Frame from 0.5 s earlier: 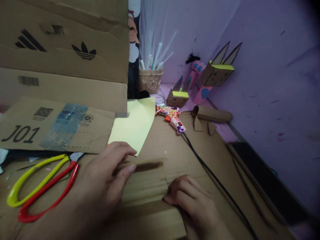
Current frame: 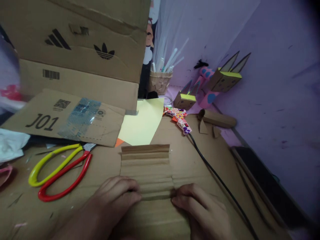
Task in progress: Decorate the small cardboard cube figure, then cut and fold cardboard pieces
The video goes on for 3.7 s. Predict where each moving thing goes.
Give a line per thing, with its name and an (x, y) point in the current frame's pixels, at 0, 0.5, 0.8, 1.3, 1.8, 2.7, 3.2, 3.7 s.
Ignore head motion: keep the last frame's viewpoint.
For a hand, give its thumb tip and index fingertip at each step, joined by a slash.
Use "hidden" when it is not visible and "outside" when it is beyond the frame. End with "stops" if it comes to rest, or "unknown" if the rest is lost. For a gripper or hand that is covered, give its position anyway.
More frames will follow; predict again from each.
creased rectangular cardboard piece: (150, 193) (149, 192) (148, 173) (144, 173) (144, 185) (159, 200) (163, 197) (168, 180)
left hand: (140, 233)/(143, 202) (130, 201)/(132, 182) (132, 159)/(128, 149) (132, 156)/(123, 144) (134, 157)/(128, 159) (152, 204)/(146, 164) (162, 204)/(150, 173) (167, 202)/(155, 206)

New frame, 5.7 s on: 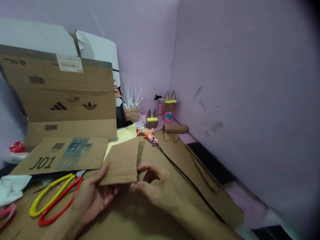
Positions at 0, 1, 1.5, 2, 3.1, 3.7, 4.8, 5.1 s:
creased rectangular cardboard piece: (121, 162) (122, 158) (124, 159) (122, 158) (129, 164) (136, 173) (125, 191) (123, 189)
left hand: (112, 165)/(118, 174) (123, 179)/(121, 184) (127, 181)/(122, 186) (122, 177)/(119, 180) (121, 182)/(121, 189) (127, 188)/(134, 180) (111, 187)/(114, 192) (112, 178)/(116, 183)
right hand: (131, 185)/(134, 173) (132, 171)/(136, 175) (126, 177)/(131, 178) (131, 170)/(134, 171) (137, 172)/(144, 151) (143, 166)/(143, 151) (128, 188)/(130, 185) (126, 179)/(129, 177)

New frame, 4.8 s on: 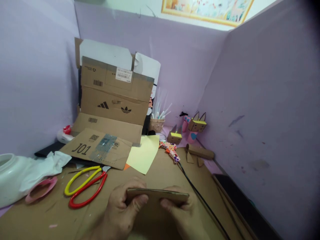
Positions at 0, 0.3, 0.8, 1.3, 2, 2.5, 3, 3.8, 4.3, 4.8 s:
creased rectangular cardboard piece: (156, 203) (153, 200) (144, 203) (146, 208) (143, 216) (144, 212) (146, 214) (149, 218) (165, 176) (164, 176)
left hand: (146, 194)/(146, 200) (145, 185)/(144, 190) (138, 171)/(134, 156) (154, 188)/(155, 172) (155, 191)/(156, 177) (155, 192)/(158, 179) (156, 193)/(157, 180) (141, 186)/(145, 172) (147, 190)/(150, 198) (134, 187)/(143, 165)
right hand: (159, 201)/(160, 199) (158, 191)/(156, 189) (149, 187)/(150, 189) (169, 199)/(167, 202) outside/(140, 236) outside/(132, 236) outside/(131, 239) (155, 188)/(150, 186) (174, 173)/(174, 176) (166, 177)/(159, 172)

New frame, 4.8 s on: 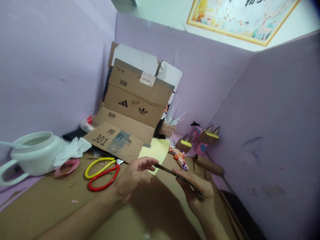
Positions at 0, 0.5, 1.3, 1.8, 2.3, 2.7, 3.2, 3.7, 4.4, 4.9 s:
creased rectangular cardboard piece: (179, 179) (171, 181) (170, 183) (163, 189) (162, 187) (174, 182) (164, 188) (159, 189) (168, 179) (168, 181)
left hand: (151, 182)/(159, 165) (152, 172)/(155, 162) (149, 171)/(155, 161) (148, 174)/(152, 168) unknown
right hand: (180, 180)/(174, 174) (175, 189)/(169, 176) (176, 193)/(169, 177) (171, 201)/(159, 183) (173, 198)/(160, 183) (178, 190)/(172, 179) (167, 188)/(163, 175) (166, 178)/(156, 180) (171, 173)/(160, 180) (166, 176)/(158, 177)

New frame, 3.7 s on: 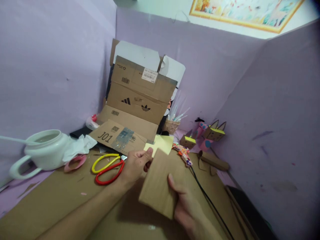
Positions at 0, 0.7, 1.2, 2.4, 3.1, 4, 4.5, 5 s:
creased rectangular cardboard piece: (162, 183) (172, 174) (171, 176) (173, 173) (163, 185) (164, 192) (173, 184) (169, 179)
left hand: (154, 150)/(151, 164) (163, 174)/(162, 160) (159, 177)/(164, 161) (152, 161)/(154, 160) (160, 164)/(156, 167) (155, 166)/(153, 174) (154, 172)/(163, 152) unknown
right hand: (169, 173)/(159, 175) (174, 168)/(164, 175) (170, 171)/(162, 173) (177, 168)/(175, 163) (171, 173)/(169, 171) (173, 186)/(169, 180) (176, 170)/(170, 169) (193, 166)/(177, 160)

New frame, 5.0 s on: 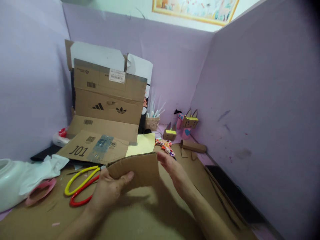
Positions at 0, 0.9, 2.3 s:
creased rectangular cardboard piece: (149, 178) (143, 171) (141, 192)
right hand: (166, 160)/(155, 157) (144, 189)/(138, 172) (151, 189)/(144, 180)

